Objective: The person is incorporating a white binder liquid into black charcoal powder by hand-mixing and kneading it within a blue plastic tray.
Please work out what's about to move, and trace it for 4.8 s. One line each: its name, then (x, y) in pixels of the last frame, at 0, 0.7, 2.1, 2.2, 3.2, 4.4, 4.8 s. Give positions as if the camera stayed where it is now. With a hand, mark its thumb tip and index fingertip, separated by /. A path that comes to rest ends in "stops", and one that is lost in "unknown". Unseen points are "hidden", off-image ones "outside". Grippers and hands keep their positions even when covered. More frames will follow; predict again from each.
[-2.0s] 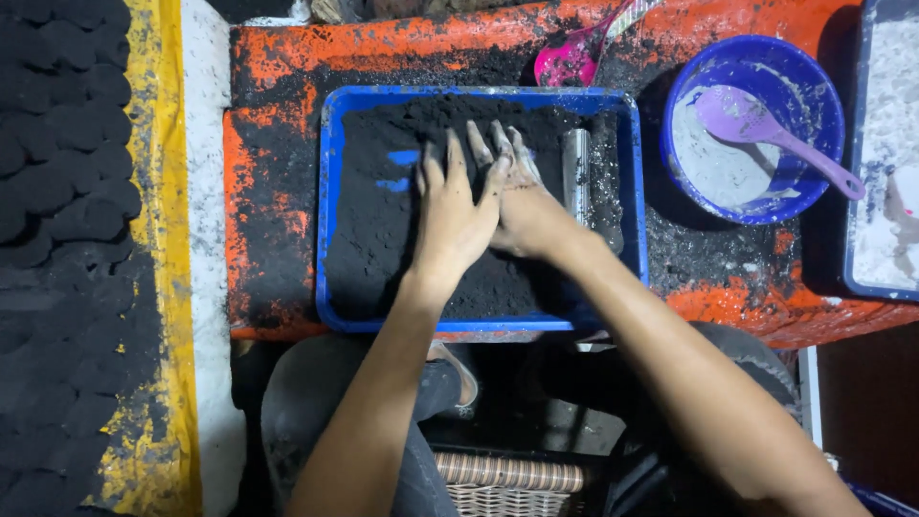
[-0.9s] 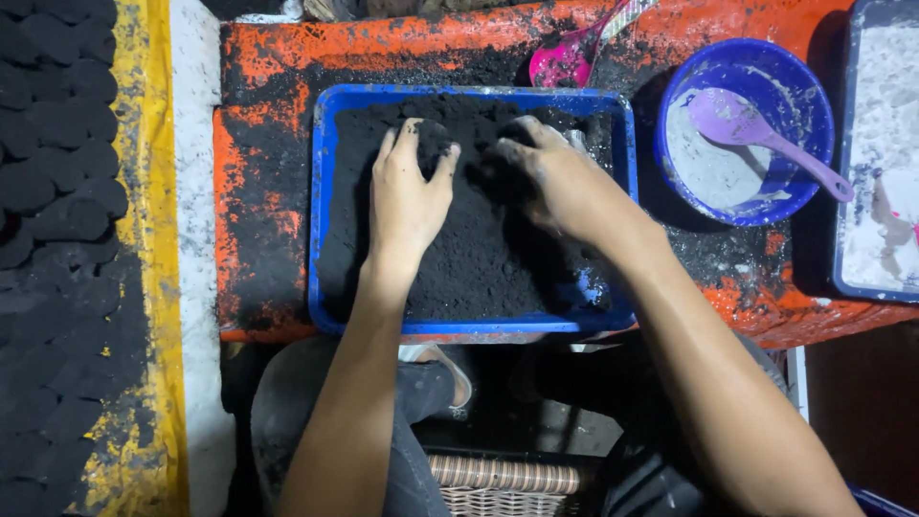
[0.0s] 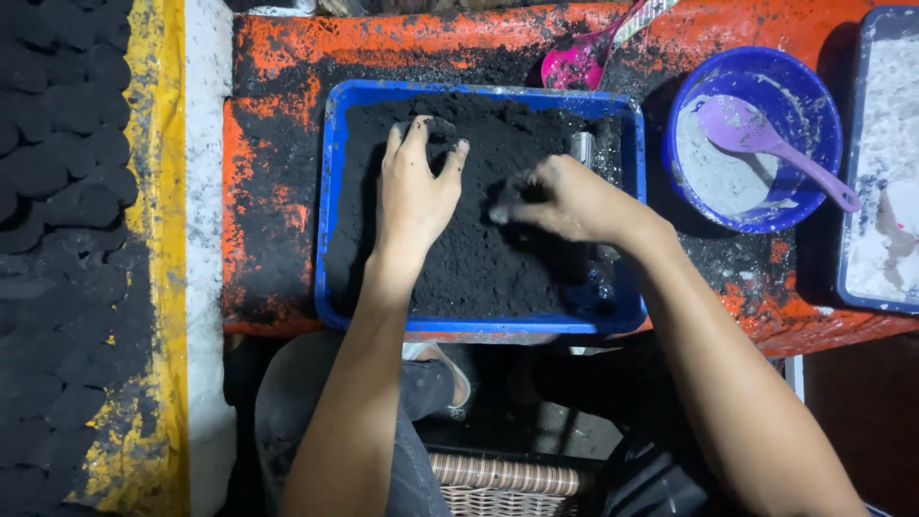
left hand: (458, 146)/(436, 125) (442, 133)/(416, 113) (443, 134)/(410, 111) (443, 135)/(411, 112) (500, 275)/(444, 154) (455, 188)/(442, 171) (445, 188)/(443, 179)
right hand: (501, 215)/(509, 204) (489, 205)/(484, 177) (476, 185)/(483, 166) (484, 189)/(492, 173) (504, 179)/(505, 169) (491, 189)/(488, 190) (498, 172)/(502, 177)

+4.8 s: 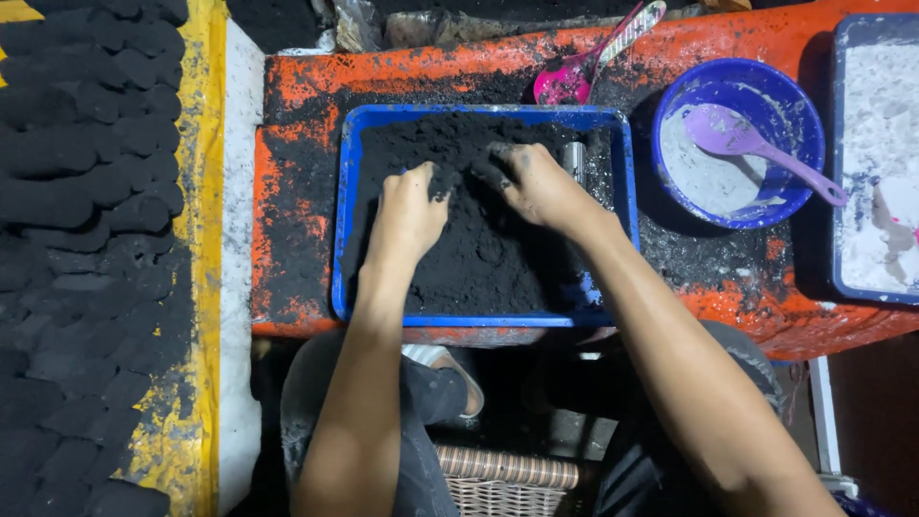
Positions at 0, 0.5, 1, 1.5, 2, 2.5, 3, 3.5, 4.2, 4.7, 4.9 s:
black charcoal powder mixture: (471, 215) (468, 216) (468, 215) (468, 214) (467, 224) (460, 193) (464, 188) (466, 201) (474, 211) stops
left hand: (444, 191)/(442, 184) (455, 182)/(440, 166) (455, 175)/(439, 162) (447, 188)/(447, 161) (445, 212)/(414, 195) (495, 189)/(436, 152) (463, 136)/(444, 125) (451, 158)/(444, 150) (449, 173)/(452, 178) (457, 176)/(458, 173) (447, 170)/(444, 184)
right hand: (491, 176)/(496, 181) (491, 181)/(493, 180) (498, 181)/(494, 166) (531, 188)/(519, 169) (526, 317)/(505, 203) (459, 242)/(484, 164) (476, 180)/(486, 138) (486, 180)/(493, 185) (520, 187)/(520, 180) (498, 179)/(494, 156) (511, 189)/(511, 168)

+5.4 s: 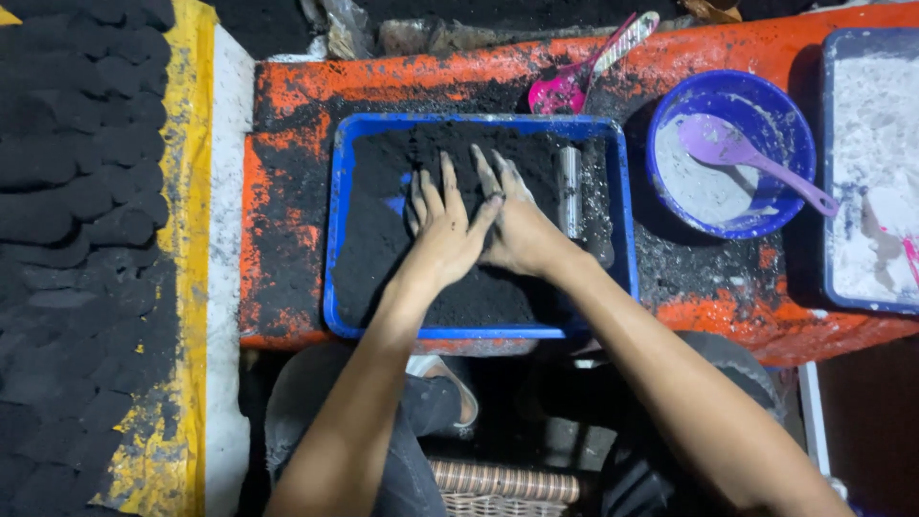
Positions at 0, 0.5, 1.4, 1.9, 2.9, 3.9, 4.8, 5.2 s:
black charcoal powder mixture: (459, 223) (462, 208) (465, 225) (471, 208) (469, 208) (479, 213) (472, 199) (471, 206)
left hand: (494, 200)/(444, 159) (453, 153)/(437, 153) (458, 178)/(445, 173) (493, 183)/(461, 145) (447, 145)/(447, 157) (479, 169)/(432, 170) (453, 170)/(432, 155) (455, 165)/(432, 164)
right hand: (461, 262)/(469, 152) (473, 198)/(477, 173) (480, 267)/(489, 133) (470, 224)/(488, 164) (491, 182)/(488, 150) (452, 214)/(467, 154) (479, 162)/(482, 156) (487, 167)/(490, 168)

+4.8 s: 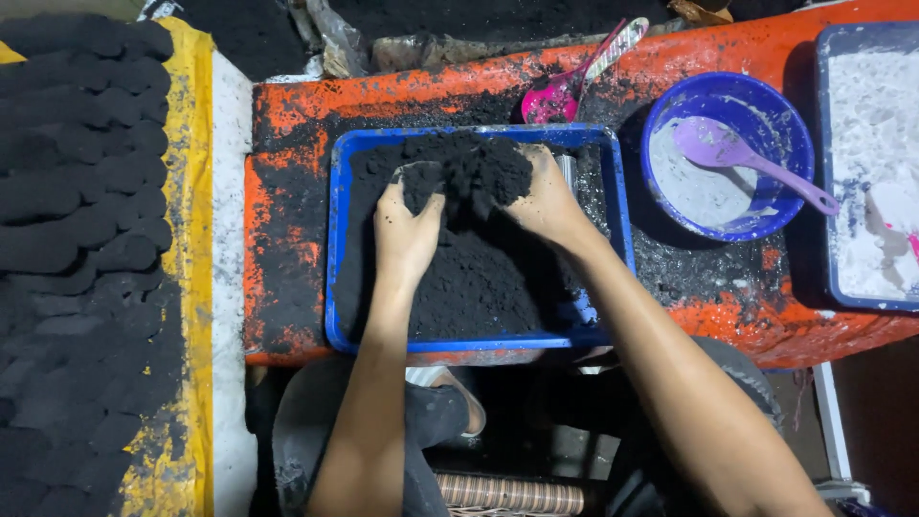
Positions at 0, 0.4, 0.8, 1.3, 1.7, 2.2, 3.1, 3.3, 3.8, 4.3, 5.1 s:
black charcoal powder mixture: (465, 213) (464, 220) (466, 230) (452, 221) (447, 200) (450, 227) (469, 232) (468, 232) (459, 240) (458, 243) (458, 222)
left hand: (445, 184)/(425, 170) (446, 181)/(425, 180) (441, 189)/(426, 171) (463, 273)/(415, 208) (451, 267)/(398, 204) (485, 239)/(435, 189) (441, 190)/(431, 173) (451, 201)/(444, 171) (430, 193)/(430, 186) (436, 205)/(410, 178) (403, 177)/(382, 187)
right hand: (469, 177)/(472, 171) (478, 181)/(482, 181) (501, 203)/(501, 195) (502, 261)/(485, 194) (507, 286)/(508, 203) (445, 286)/(479, 188) (489, 187)/(497, 178) (523, 174)/(515, 193) (490, 183)/(488, 196) (479, 298)/(477, 188) (468, 214)/(467, 187)

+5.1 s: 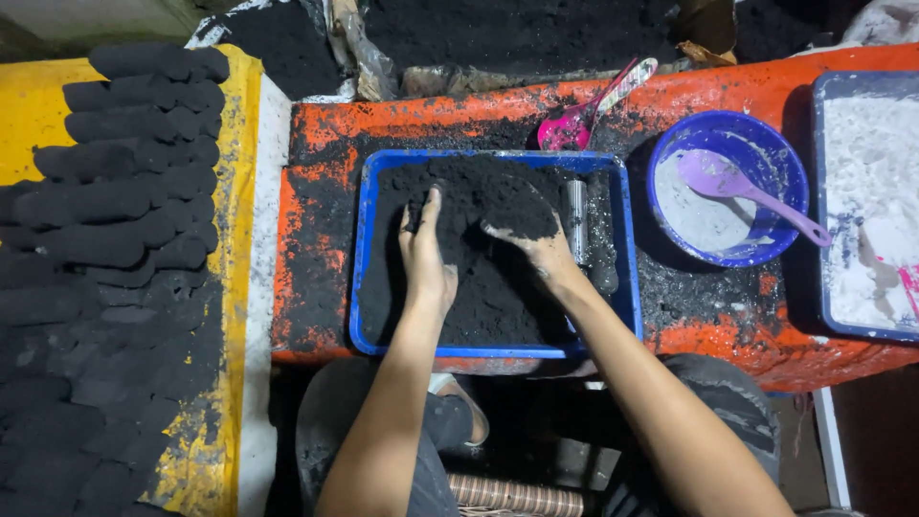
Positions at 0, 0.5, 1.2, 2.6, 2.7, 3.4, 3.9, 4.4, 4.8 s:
left hand: (435, 194)/(412, 202) (422, 189)/(447, 209) (427, 192)/(452, 185) (449, 195)/(442, 200) (445, 196)/(442, 196) (453, 205)/(452, 203) (456, 200)/(452, 195) (460, 197)/(452, 176) (483, 231)/(438, 203)
right hand: (489, 231)/(490, 205) (508, 250)/(508, 214) (529, 184)/(508, 193) (544, 177)/(532, 175) (539, 185)/(530, 183) (523, 184)/(524, 186) (516, 178)/(523, 174) (508, 196)/(508, 175) (520, 323)/(508, 202)

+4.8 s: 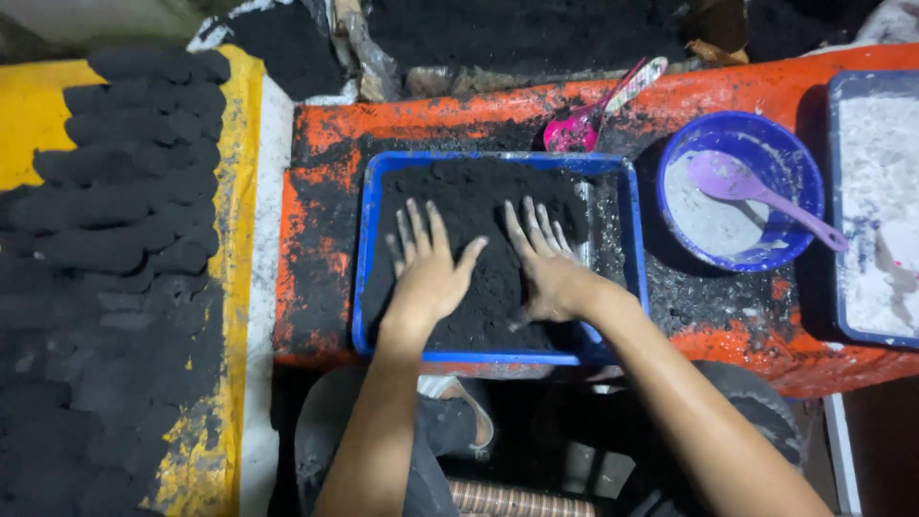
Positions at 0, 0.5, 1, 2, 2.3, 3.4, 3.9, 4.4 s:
black charcoal powder mixture: (488, 251) (476, 243) (480, 215) (477, 232) (475, 240) (479, 226) (483, 232) (486, 233)
left hand: (481, 236)/(434, 207) (477, 207)/(451, 188) (449, 194)/(422, 180) (405, 177)/(431, 166) (426, 200)/(441, 185) (437, 189)/(412, 191) (468, 187)/(463, 198) (481, 195)/(475, 203)
right hand: (519, 329)/(506, 206) (482, 260)/(478, 213) (522, 226)/(517, 210) (533, 233)/(530, 190) (480, 244)/(478, 175) (486, 215)/(505, 192) (499, 217)/(510, 205) (496, 210)/(506, 196)

